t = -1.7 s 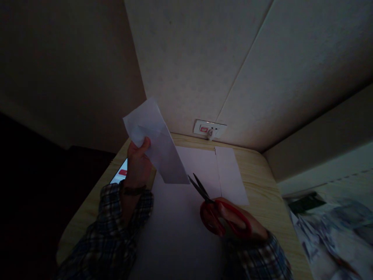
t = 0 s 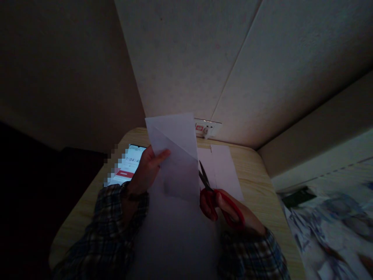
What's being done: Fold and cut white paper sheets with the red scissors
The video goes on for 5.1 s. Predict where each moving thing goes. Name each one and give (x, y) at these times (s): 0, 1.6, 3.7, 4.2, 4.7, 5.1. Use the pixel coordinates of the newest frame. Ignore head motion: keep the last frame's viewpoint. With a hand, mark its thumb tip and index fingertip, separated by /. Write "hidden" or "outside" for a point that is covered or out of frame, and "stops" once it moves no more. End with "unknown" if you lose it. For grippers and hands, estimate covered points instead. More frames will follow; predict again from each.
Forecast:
red-handled scissors: (213, 197) (219, 194) (218, 190) (218, 190) (218, 188) (219, 187)
creased white paper sheet: (177, 156) (189, 173) (190, 173) (189, 172) (191, 176) (192, 175)
left hand: (170, 151)/(168, 145) (182, 158)/(181, 150) (182, 159)/(183, 153) (181, 158)/(183, 151) (185, 162)/(185, 155) (186, 162)/(186, 157)
right hand: (218, 192)/(213, 216) (219, 188)/(192, 193) (223, 182)/(195, 180) (223, 183)/(200, 198) (222, 182)/(196, 185) (221, 179)/(196, 178)

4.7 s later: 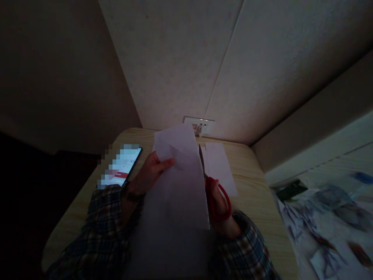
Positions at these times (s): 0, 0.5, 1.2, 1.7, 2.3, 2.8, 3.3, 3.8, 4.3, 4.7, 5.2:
red-handled scissors: (210, 184) (211, 183) (247, 169) (223, 166) (222, 166) (225, 170) stops
creased white paper sheet: (183, 173) (184, 173) (179, 168) (182, 172) (181, 174) (179, 171) (185, 166) (184, 164) (185, 165) stops
left hand: (177, 160)/(177, 153) (177, 160)/(178, 155) (171, 156)/(172, 151) (177, 161)/(178, 155) (179, 160)/(178, 154) (180, 160)/(177, 153) (171, 152)/(174, 146) (172, 152)/(175, 147) (173, 152)/(175, 148) (174, 154)/(175, 148) (175, 156)/(175, 148)
right hand: (213, 178)/(188, 182) (212, 175)/(187, 175) (255, 161)/(237, 179) (222, 172)/(223, 164) (211, 167)/(208, 168) (193, 170)/(197, 173) (198, 168)/(203, 171) (196, 168)/(202, 171) (200, 166)/(204, 171) (201, 166)/(203, 168) (200, 166)/(202, 168)

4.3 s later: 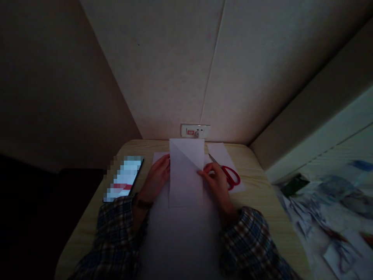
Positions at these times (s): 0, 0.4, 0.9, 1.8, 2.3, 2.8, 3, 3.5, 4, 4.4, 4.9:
creased white paper sheet: (186, 171) (186, 170) (188, 171) (195, 168) (192, 168) (188, 176) (190, 168) (190, 170) (190, 167) stops
left hand: (173, 160)/(175, 156) (174, 161)/(175, 156) (176, 163)/(175, 155) (169, 158)/(168, 151) (180, 165)/(178, 167) (172, 160)/(177, 162) (177, 163)/(177, 159) (178, 164)/(172, 150) (177, 163)/(176, 159) (174, 162)/(176, 161) (175, 162)/(175, 154)
right hand: (200, 170)/(205, 175) (201, 170)/(204, 172) (201, 170)/(203, 172) (208, 165)/(211, 168) (207, 168)/(208, 172) (211, 173)/(205, 173) (212, 168)/(211, 159) (204, 169)/(201, 168) (205, 168)/(204, 167) (206, 167)/(207, 162) (206, 168)/(206, 163)

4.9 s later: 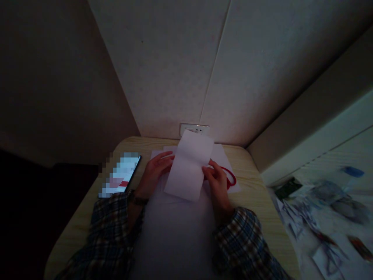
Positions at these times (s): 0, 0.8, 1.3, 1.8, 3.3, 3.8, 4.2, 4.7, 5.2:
creased white paper sheet: (190, 165) (187, 183) (179, 164) (185, 170) (178, 180) (179, 182) (180, 183) (182, 182) (183, 184)
left hand: (173, 160)/(174, 153) (180, 169)/(181, 165) (168, 157)/(166, 153) (181, 167)/(181, 165) (180, 165)/(181, 164) (181, 166)/(180, 166) (183, 167)/(181, 170) stops
right hand: (203, 168)/(204, 163) (205, 174)/(195, 175) (193, 171)/(194, 175) (201, 167)/(201, 178) (193, 173)/(194, 179) (195, 172)/(197, 183) (194, 173)/(198, 182) (196, 171)/(199, 181) (198, 170)/(197, 176)

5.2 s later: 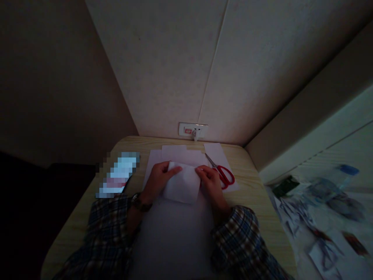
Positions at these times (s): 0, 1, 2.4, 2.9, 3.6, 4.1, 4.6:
left hand: (182, 167)/(179, 172) (179, 165)/(175, 168) (171, 161)/(172, 166) (170, 161)/(170, 167) (172, 161)/(172, 167) (172, 162)/(171, 167) (177, 165)/(173, 171)
right hand: (196, 169)/(195, 176) (196, 169)/(195, 176) (196, 169)/(194, 177) (196, 169)/(194, 177) (197, 169)/(195, 177) (196, 170)/(194, 177) (192, 176)/(195, 187)

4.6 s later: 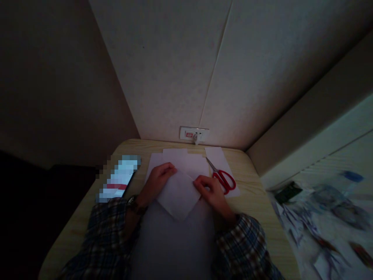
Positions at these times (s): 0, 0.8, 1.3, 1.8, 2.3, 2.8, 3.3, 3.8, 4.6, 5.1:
creased white paper sheet: (179, 194) (181, 208) (181, 212) (182, 215) (183, 214) (183, 217) (193, 211) (220, 187) (188, 197) (188, 210)
left hand: (177, 170)/(174, 175) (185, 179)/(181, 185) (187, 183)/(183, 189) (189, 186)/(184, 193) (189, 189)/(185, 193) (189, 190)/(184, 195) (188, 190)/(181, 194) (176, 174)/(173, 180) (186, 186)/(188, 186) (187, 195)/(187, 196)
right hand: (193, 181)/(196, 192) (190, 189)/(204, 198) (189, 188)/(199, 198) (188, 186)/(197, 197) (191, 183)/(200, 194) (190, 185)/(200, 194) (197, 181)/(207, 191) (227, 168)/(229, 176) (200, 177)/(202, 184) (194, 187)/(197, 193)

